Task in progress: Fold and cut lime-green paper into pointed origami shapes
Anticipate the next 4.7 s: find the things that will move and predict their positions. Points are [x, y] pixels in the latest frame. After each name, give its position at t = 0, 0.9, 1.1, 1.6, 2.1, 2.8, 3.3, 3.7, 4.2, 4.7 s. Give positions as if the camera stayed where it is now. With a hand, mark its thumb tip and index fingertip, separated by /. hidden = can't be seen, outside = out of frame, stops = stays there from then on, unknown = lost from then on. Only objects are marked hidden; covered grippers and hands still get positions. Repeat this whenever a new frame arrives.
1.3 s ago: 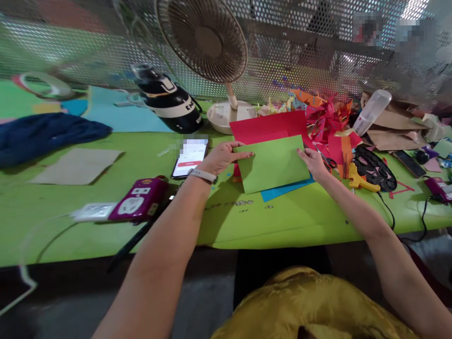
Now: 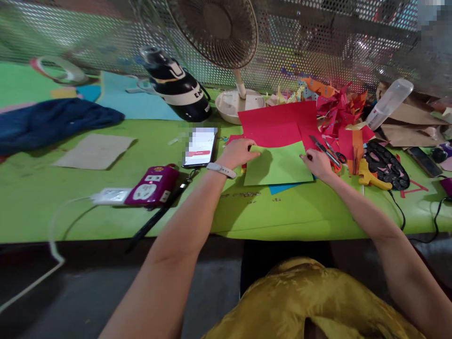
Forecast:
left hand: [261, 154]/[257, 151] [288, 167]/[280, 153] [288, 167]/[280, 153] [289, 176]/[280, 153] [291, 182]/[281, 154] [266, 188]/[260, 153] [259, 188]/[254, 145] [286, 208]/[290, 173] unknown
right hand: [301, 156]/[306, 162] [298, 163]/[297, 155] [295, 167]/[294, 164] [294, 170]/[293, 162] [295, 170]/[292, 162] [296, 170]/[293, 162] [296, 169]/[293, 162] [294, 171]/[294, 164] [289, 187]/[302, 186] [320, 177]/[328, 180]

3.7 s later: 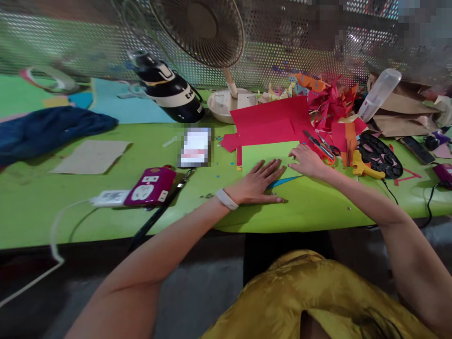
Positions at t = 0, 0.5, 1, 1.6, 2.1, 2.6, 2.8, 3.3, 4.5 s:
orange and black utility knife: [320, 147] [320, 147] [320, 147] [321, 140] [335, 173] [334, 174] [333, 175] [326, 175] [322, 178]
right hand: [289, 165]/[289, 159] [285, 182]/[297, 180] [314, 170]/[323, 172] [325, 146]/[319, 140] [341, 178]/[335, 172] [340, 179]/[333, 173] [339, 180]/[332, 174] [331, 179]/[324, 173] [329, 182]/[322, 178]

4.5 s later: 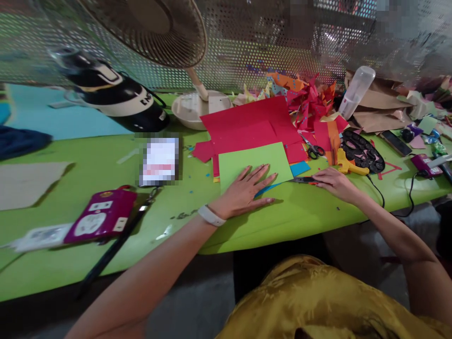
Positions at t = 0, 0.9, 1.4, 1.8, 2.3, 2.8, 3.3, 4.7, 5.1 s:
orange and black utility knife: [308, 180] [304, 181] [300, 181] [298, 181] [299, 177] [296, 177] [292, 179] [277, 183] [275, 185]
right hand: [316, 183]/[308, 179] [314, 185]/[305, 181] [310, 185]/[301, 183] [308, 185]/[299, 183] [310, 181]/[301, 179] [307, 180]/[298, 178] [304, 182]/[294, 179] [290, 186]/[281, 183] [289, 188]/[281, 185]

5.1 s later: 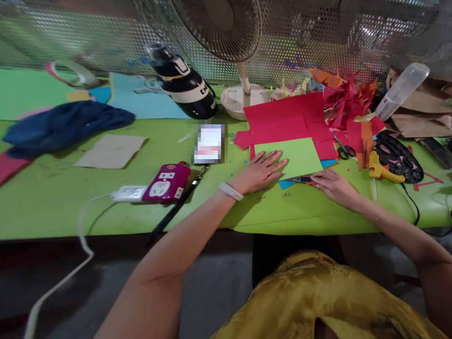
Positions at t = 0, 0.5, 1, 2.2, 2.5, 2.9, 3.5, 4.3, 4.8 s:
orange and black utility knife: [307, 180] [306, 180] [301, 180] [290, 182] [287, 183] [291, 188] [354, 159] [355, 167] [355, 167]
blue paper strip: [291, 184] [291, 184] [291, 184] [291, 184] [291, 184] [298, 182] [300, 179] stops
left hand: [282, 174]/[287, 160] [276, 166]/[280, 154] unknown
right hand: [316, 185]/[308, 181] [316, 185]/[308, 182] [311, 184]/[302, 181] [301, 187]/[291, 185] [297, 188]/[288, 186] [304, 191]/[295, 187] [365, 170]/[361, 165] [318, 171]/[314, 173] [312, 172]/[311, 174]

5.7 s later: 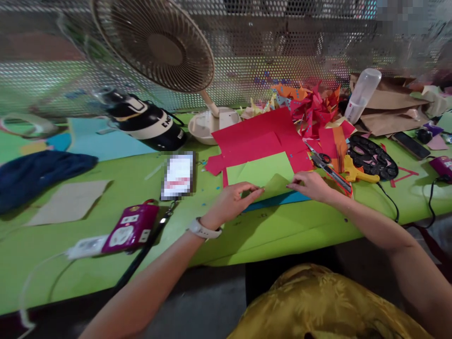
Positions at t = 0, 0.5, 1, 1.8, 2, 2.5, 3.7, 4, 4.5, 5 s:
left hand: [264, 191]/[261, 195] [267, 179]/[258, 187] [263, 178]/[257, 182] [263, 176]/[256, 182] [263, 176]/[256, 182] [262, 176]/[255, 182] [262, 176]/[256, 181] stops
right hand: [286, 186]/[292, 188] [285, 190]/[282, 180] [276, 225]/[268, 197] [278, 222]/[270, 197] stops

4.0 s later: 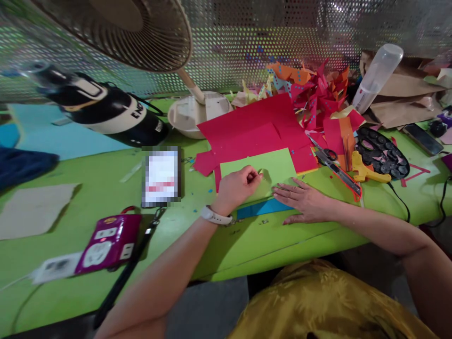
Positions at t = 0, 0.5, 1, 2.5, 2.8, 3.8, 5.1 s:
left hand: [262, 175]/[255, 180] [262, 176]/[256, 180] [261, 176]/[257, 178] [264, 191]/[264, 172] [248, 197]/[247, 176] unknown

